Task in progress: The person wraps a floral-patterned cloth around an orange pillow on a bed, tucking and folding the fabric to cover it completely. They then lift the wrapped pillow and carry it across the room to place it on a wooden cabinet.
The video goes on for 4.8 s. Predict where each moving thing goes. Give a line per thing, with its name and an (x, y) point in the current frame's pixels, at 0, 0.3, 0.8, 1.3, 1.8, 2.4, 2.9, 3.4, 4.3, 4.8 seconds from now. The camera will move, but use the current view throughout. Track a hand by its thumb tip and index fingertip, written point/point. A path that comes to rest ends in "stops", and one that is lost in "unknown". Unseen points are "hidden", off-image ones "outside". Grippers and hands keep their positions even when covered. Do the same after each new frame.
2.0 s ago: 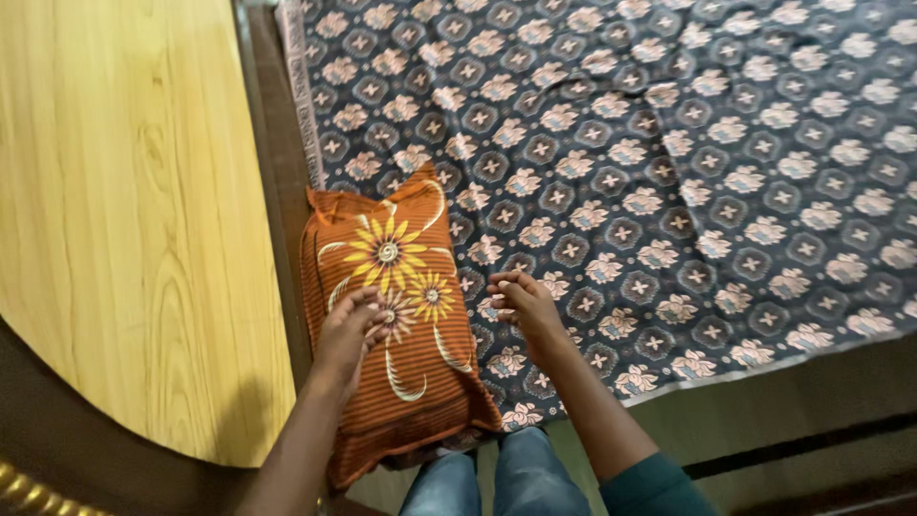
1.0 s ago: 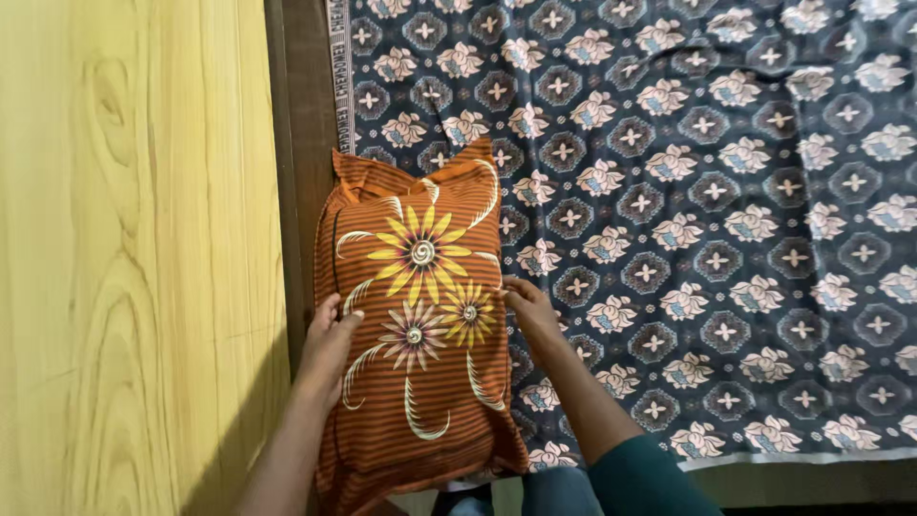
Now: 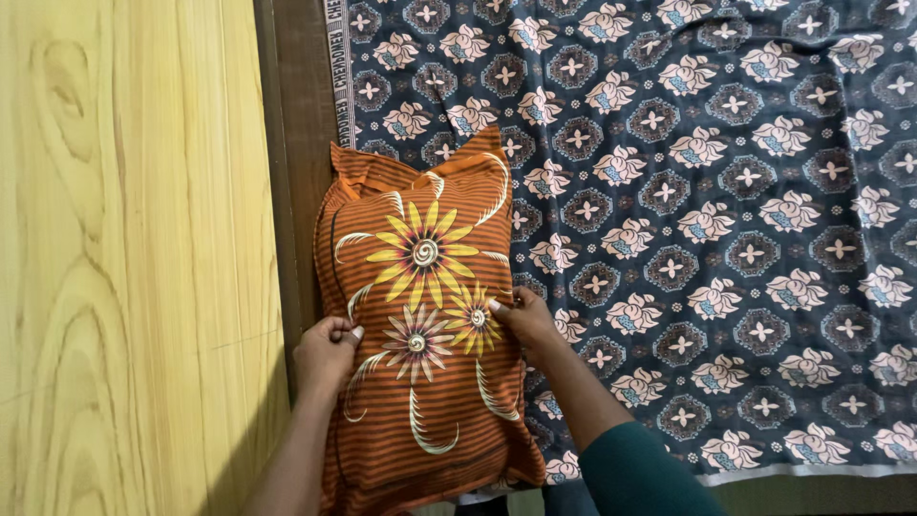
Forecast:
orange striped pillowcase with flowers: (421, 320) (421, 320) (460, 305) (558, 257) (608, 201) (665, 151) (694, 152) (685, 180) (669, 196) (669, 199)
left hand: (361, 330)/(350, 330) (345, 325)/(344, 325) (372, 272)/(376, 273) (492, 187)/(497, 178) (632, 111)/(640, 111) (773, 112)/(778, 123) (771, 178)/(779, 185) (645, 192)/(647, 195) (540, 334)/(512, 289) (544, 331)/(541, 331)
right hand: (493, 305)/(497, 299) (497, 305)/(495, 301) (548, 297)/(541, 287) (637, 305)/(631, 294) (621, 297)/(609, 295) (564, 213)/(547, 215) (584, 157)/(569, 158) (537, 248)/(527, 243) (601, 364)/(600, 362) (649, 359)/(659, 348)

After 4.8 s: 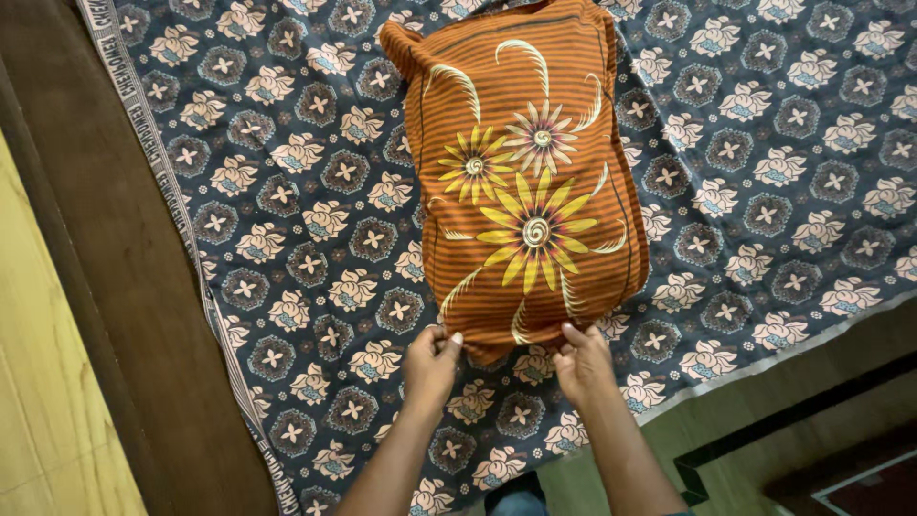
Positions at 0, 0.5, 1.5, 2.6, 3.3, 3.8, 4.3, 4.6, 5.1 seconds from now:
orange striped pillowcase with flowers: (521, 172) (520, 188) (503, 164) (503, 162) (505, 159) (496, 147) (493, 140) (502, 142) (515, 155)
grey floral pillow: hidden hidden hidden hidden (434, 335) (434, 319) (442, 304) (448, 307) (464, 316)
left hand: (458, 338)/(456, 340) (435, 332)/(436, 343) (487, 351)/(487, 333) (447, 311)/(431, 296) (447, 345)/(444, 341) (443, 368)/(432, 376) (437, 375)/(428, 382) (438, 377)/(430, 370) (422, 346)/(392, 311)
right hand: (565, 325)/(570, 311) (580, 355)/(573, 328) (485, 317)/(476, 291) (425, 319)/(406, 304) (407, 277)/(399, 262) (418, 229)/(408, 215) (444, 194)/(426, 180) (445, 222)/(429, 205) (464, 265)/(455, 237)

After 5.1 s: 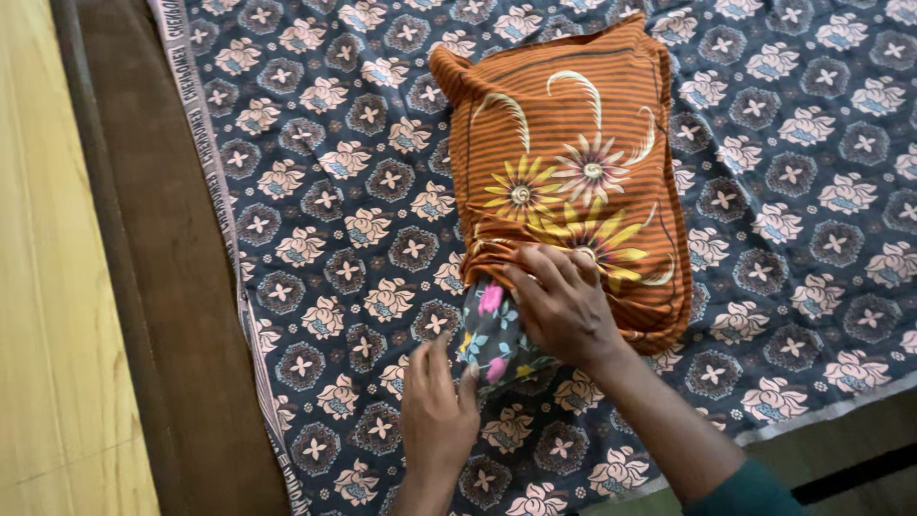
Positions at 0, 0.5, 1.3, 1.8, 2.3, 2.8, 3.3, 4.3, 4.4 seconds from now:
orange striped pillowcase with flowers: (570, 189) (582, 183) (587, 180) (599, 177) (609, 168) (598, 152) (590, 156) (572, 173) (572, 173)
grey floral pillow: (499, 341) (499, 341) (503, 336) (506, 339) (512, 340) (511, 326) (528, 353) (566, 351) (566, 351)
left hand: (470, 369)/(441, 334) (533, 326)/(537, 306) (638, 343)/(661, 322) (657, 332)/(682, 314) (705, 312)/(695, 312) (693, 232)/(689, 237) (667, 213)/(663, 218) (552, 335)/(563, 309) (535, 330)/(545, 305)
right hand: (516, 292)/(509, 265) (571, 353)/(565, 337) (628, 345)/(610, 323) (635, 343)/(603, 314) (622, 348)/(604, 329) (564, 380)/(571, 364) (525, 417)/(537, 409) (623, 333)/(641, 304) (603, 320)/(611, 293)

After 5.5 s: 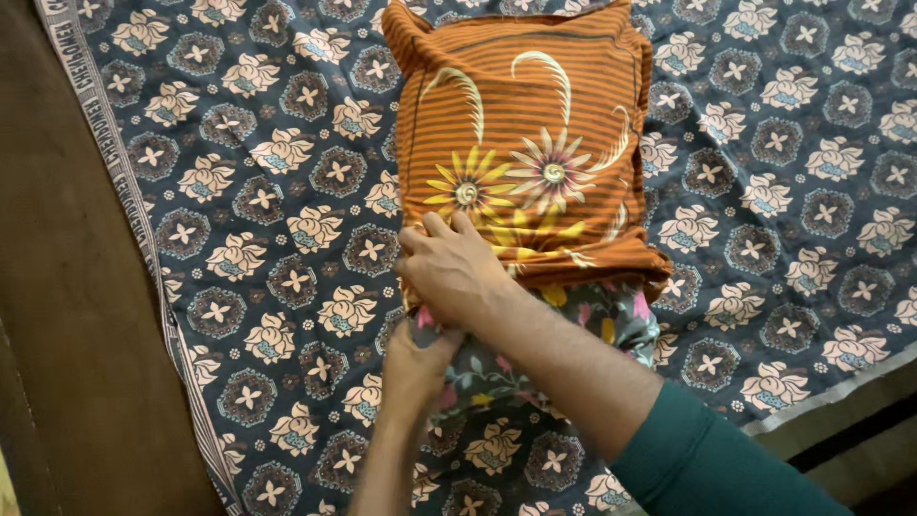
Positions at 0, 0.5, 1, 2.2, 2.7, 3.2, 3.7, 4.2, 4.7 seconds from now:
grey floral pillow: (509, 365) (525, 355) (524, 362) (527, 358) (527, 358) (527, 358) (527, 358) (517, 346) (544, 340)
left hand: (464, 325)/(457, 311) (511, 343)/(482, 329) (511, 386)/(476, 393) (433, 379)/(405, 354) (478, 320)/(473, 292) (584, 298)/(595, 281) (656, 280)/(677, 247) (666, 280)/(663, 234) (640, 267)/(638, 265)
right hand: (431, 296)/(405, 274) (420, 232)/(416, 229) (437, 190)/(427, 185) (440, 263)/(423, 232) (525, 261)/(508, 243) (624, 290)/(628, 276) (635, 324)/(657, 314) (615, 321)/(644, 298) (623, 321)/(632, 300)

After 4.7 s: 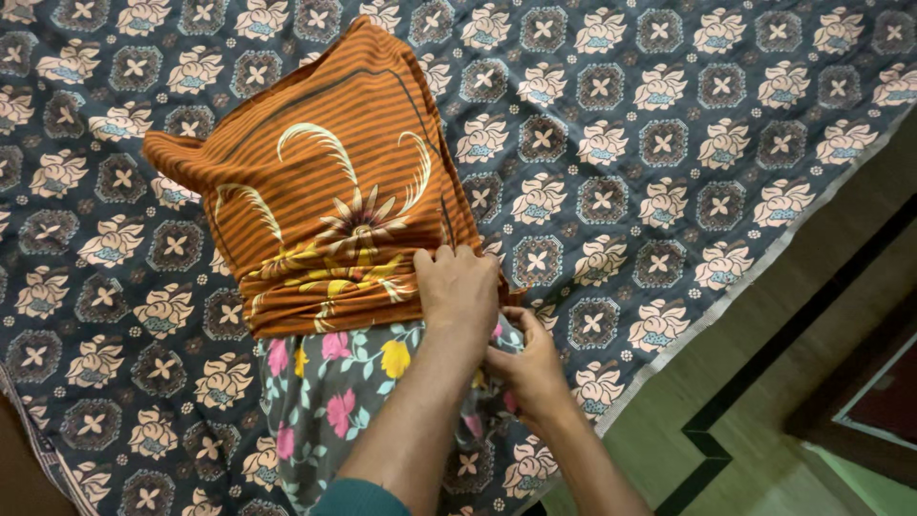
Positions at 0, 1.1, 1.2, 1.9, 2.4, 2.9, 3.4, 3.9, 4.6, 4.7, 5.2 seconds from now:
orange striped pillowcase with flowers: (341, 193) (352, 206) (351, 204) (344, 211) (344, 211) (346, 213) (353, 210) (335, 208) (328, 179) (328, 180) (330, 190)
grey floral pillow: (370, 404) (394, 418) (392, 420) (360, 437) (360, 437) (377, 436) (362, 439) (338, 443) (350, 404) (348, 406) (382, 404)
left hand: (481, 280)/(483, 277) (465, 257)/(471, 249) (464, 259)/(470, 252) (458, 328)/(466, 294) (293, 379)/(261, 350) (317, 361)/(320, 356) (329, 377)/(284, 367) (320, 385)/(279, 372) (335, 392)/(297, 386) (334, 396)/(296, 388) (348, 404)/(306, 399)
right hand: (474, 343)/(489, 313) (472, 436)/(491, 406) (472, 435)/(490, 411) (503, 347)/(502, 330) (331, 356)/(316, 341) (294, 363)/(253, 342) (268, 351)/(268, 341) (246, 334)/(256, 323) (235, 262)/(225, 265) (235, 257)/(230, 262) (233, 281)/(232, 281)

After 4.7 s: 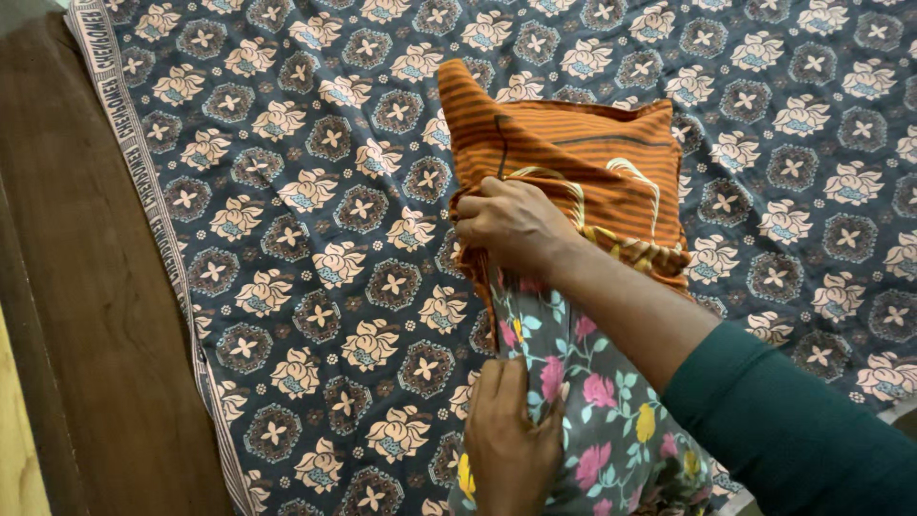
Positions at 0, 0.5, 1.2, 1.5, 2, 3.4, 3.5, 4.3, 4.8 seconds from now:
orange striped pillowcase with flowers: (570, 192) (573, 201) (588, 216) (601, 210) (601, 210) (589, 210) (588, 210) (584, 208) (600, 211)
grey floral pillow: (587, 404) (596, 413) (582, 429) (594, 420) (632, 418) (588, 405) (584, 401) (649, 397) (627, 408)
left hand: (560, 391)/(528, 373) (554, 403)/(512, 386) (534, 402)/(474, 380) (534, 390)/(460, 364) (591, 351)/(563, 300) (694, 317)/(697, 279) (694, 319)/(688, 293) (687, 274)/(689, 262) (700, 295)/(703, 283)
right hand: (479, 238)/(470, 240) (469, 258)/(464, 257) (533, 308)/(509, 287) (628, 328)/(617, 296) (699, 367)/(700, 357) (668, 353)/(662, 339) (664, 351)/(663, 338) (685, 375)/(694, 371) (678, 382)/(681, 373)

